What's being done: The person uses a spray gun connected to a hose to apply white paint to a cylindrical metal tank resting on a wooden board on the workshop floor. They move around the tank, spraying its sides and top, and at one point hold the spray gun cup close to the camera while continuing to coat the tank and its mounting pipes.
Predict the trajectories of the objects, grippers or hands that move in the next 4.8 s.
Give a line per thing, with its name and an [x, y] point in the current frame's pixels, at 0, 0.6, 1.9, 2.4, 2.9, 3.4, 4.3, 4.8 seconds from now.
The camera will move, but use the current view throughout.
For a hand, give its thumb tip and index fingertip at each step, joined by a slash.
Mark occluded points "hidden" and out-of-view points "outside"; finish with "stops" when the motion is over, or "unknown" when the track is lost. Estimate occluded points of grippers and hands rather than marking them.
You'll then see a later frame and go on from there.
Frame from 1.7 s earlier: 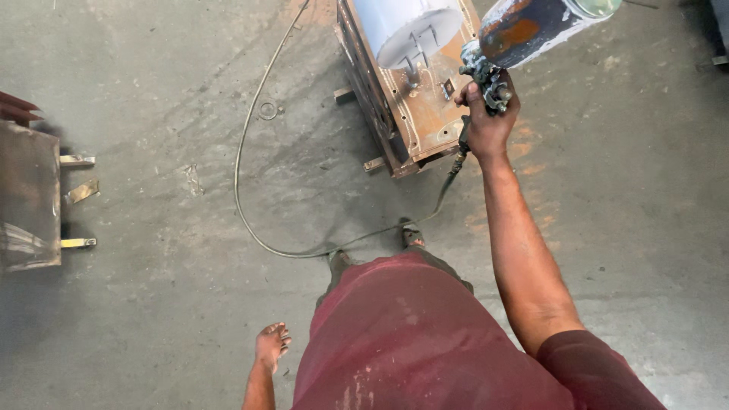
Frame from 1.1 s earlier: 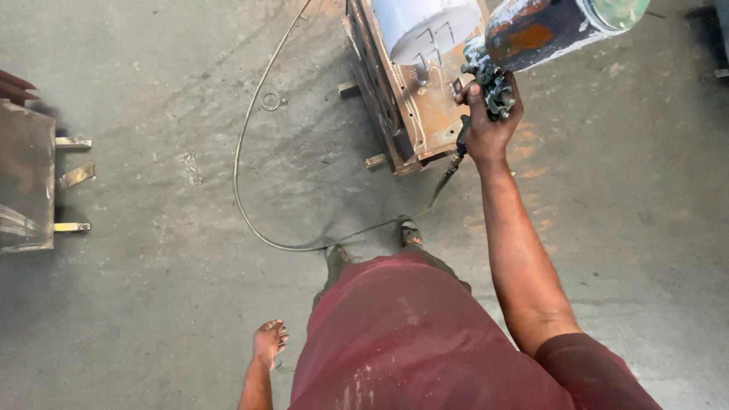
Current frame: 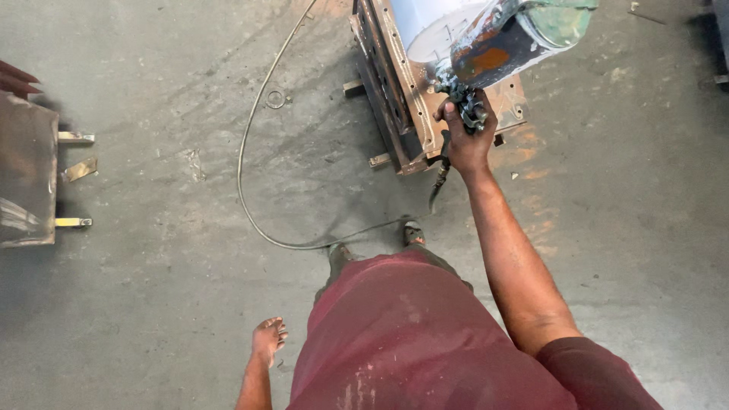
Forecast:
paint spray gun with green cup: [487, 63] [470, 71] [476, 178] [476, 217] [501, 129] [485, 99] [481, 100] [480, 103]
left hand: [283, 310]/[285, 310] [279, 317]/[281, 318] [403, 264]/[397, 229] [463, 268]/[469, 256] [417, 274]/[395, 257] [385, 311]/[357, 304] [389, 310]/[364, 303] [390, 310]/[365, 304]
right hand: [445, 104]/[450, 100] [434, 107]/[440, 104] [442, 205]/[451, 194] [444, 249]/[448, 237] [476, 161]/[479, 142] [475, 122]/[477, 105] [470, 118]/[476, 105] [469, 120]/[475, 105]

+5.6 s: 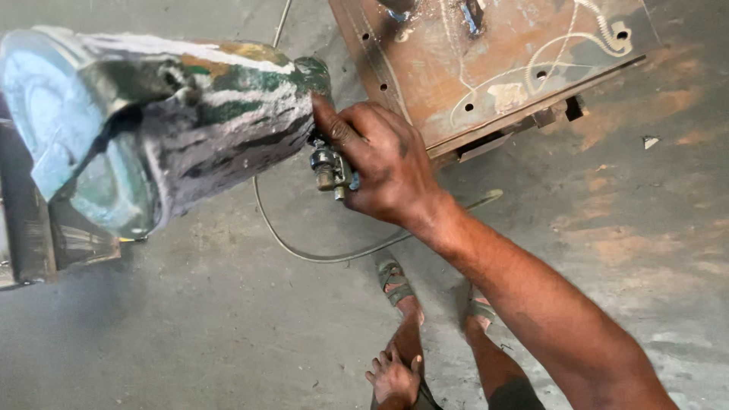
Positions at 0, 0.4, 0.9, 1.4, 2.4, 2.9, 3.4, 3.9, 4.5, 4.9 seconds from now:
paint spray gun with green cup: [233, 123] [285, 98] [514, 22] outside outside [460, 14] outside outside outside outside
left hand: [419, 357]/[389, 342] [420, 358]/[391, 344] [420, 354]/[389, 340] [424, 329]/[395, 315] [456, 333]/[424, 313] [459, 333]/[425, 315] [460, 329]/[427, 312] [464, 327]/[430, 309] [462, 329]/[429, 310] [457, 331]/[425, 314]
right hand: [346, 169]/[318, 97] [375, 151]/[355, 86] [500, 82]/[506, 23] [511, 38]/outside [494, 45]/outside [430, 84]/[439, 42] outside outside outside [455, 37]/outside

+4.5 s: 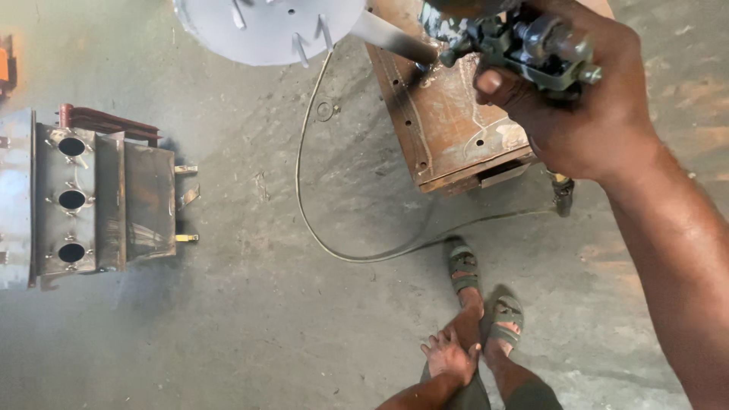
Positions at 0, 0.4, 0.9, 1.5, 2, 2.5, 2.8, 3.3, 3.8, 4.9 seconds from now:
paint spray gun with green cup: [507, 32] [456, 42] [436, 17] [469, 4] [545, 144] outside outside outside outside outside
long olive air hose: [337, 255] [337, 255] [337, 255] [337, 255] [337, 255] [540, 307] [530, 312] [515, 259] [498, 207] [503, 215]
left hand: [479, 346]/[447, 325] [473, 347]/[443, 329] [475, 329]/[445, 312] [497, 322]/[459, 301] [631, 308]/[612, 279] [581, 267]/[574, 277] [544, 250]/[519, 269] [530, 200]/[516, 221] [524, 117]/[511, 138] [524, 125]/[514, 143]
right hand: [479, 81]/[500, 33] [456, 96]/[476, 36] [442, 76]/[448, 22] [497, 80]/[494, 43] [552, 205]/[554, 181] outside outside outside outside outside

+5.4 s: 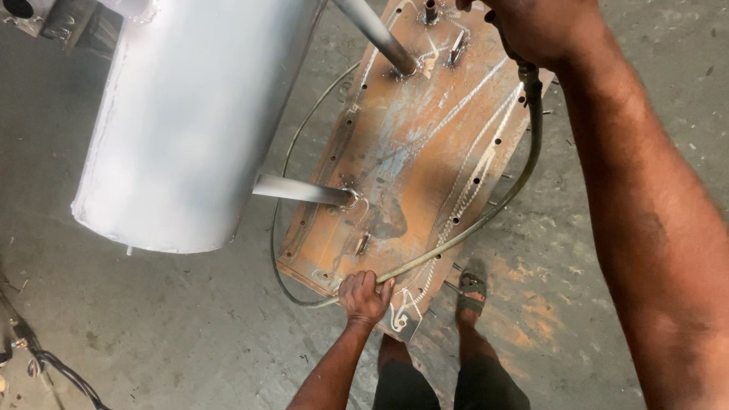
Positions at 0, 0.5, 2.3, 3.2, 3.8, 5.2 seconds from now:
paint spray gun with green cup: [522, 31] [540, 71] [464, 40] [447, 43] [433, 53] hidden
long olive air hose: [378, 280] [379, 297] [368, 269] [368, 268] [367, 267] [374, 269]
left hand: [391, 279]/[374, 285] [367, 287]/[357, 301] stops

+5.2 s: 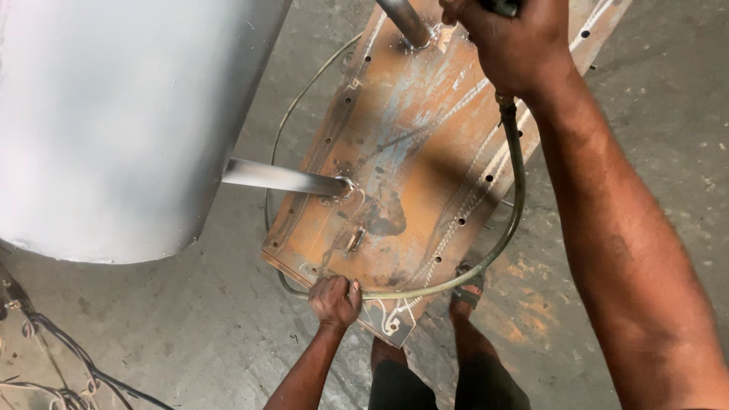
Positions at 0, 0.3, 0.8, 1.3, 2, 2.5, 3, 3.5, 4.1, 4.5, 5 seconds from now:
paint spray gun with green cup: hidden [508, 7] [258, 88] [278, 104] [285, 102] [275, 99] [277, 109] [284, 110] [293, 114] [278, 107] [264, 107]

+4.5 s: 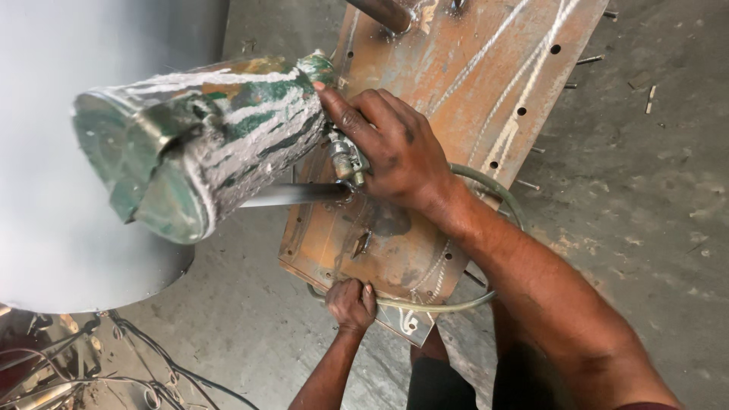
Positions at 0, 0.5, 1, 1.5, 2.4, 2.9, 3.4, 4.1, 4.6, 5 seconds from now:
paint spray gun with green cup: [245, 131] [233, 133] [236, 143] [243, 156] [262, 145] [266, 135] [398, 51] [449, 47] [485, 36] [465, 49]
right hand: [336, 152]/[321, 85] [338, 147]/[317, 85] [331, 170]/[316, 91] [333, 174]/[313, 105] [352, 171]/[335, 103] [354, 166]/[338, 100] [386, 91]/[399, 57] [428, 71]/[443, 58] [411, 50]/[423, 56] [420, 60]/[424, 42]

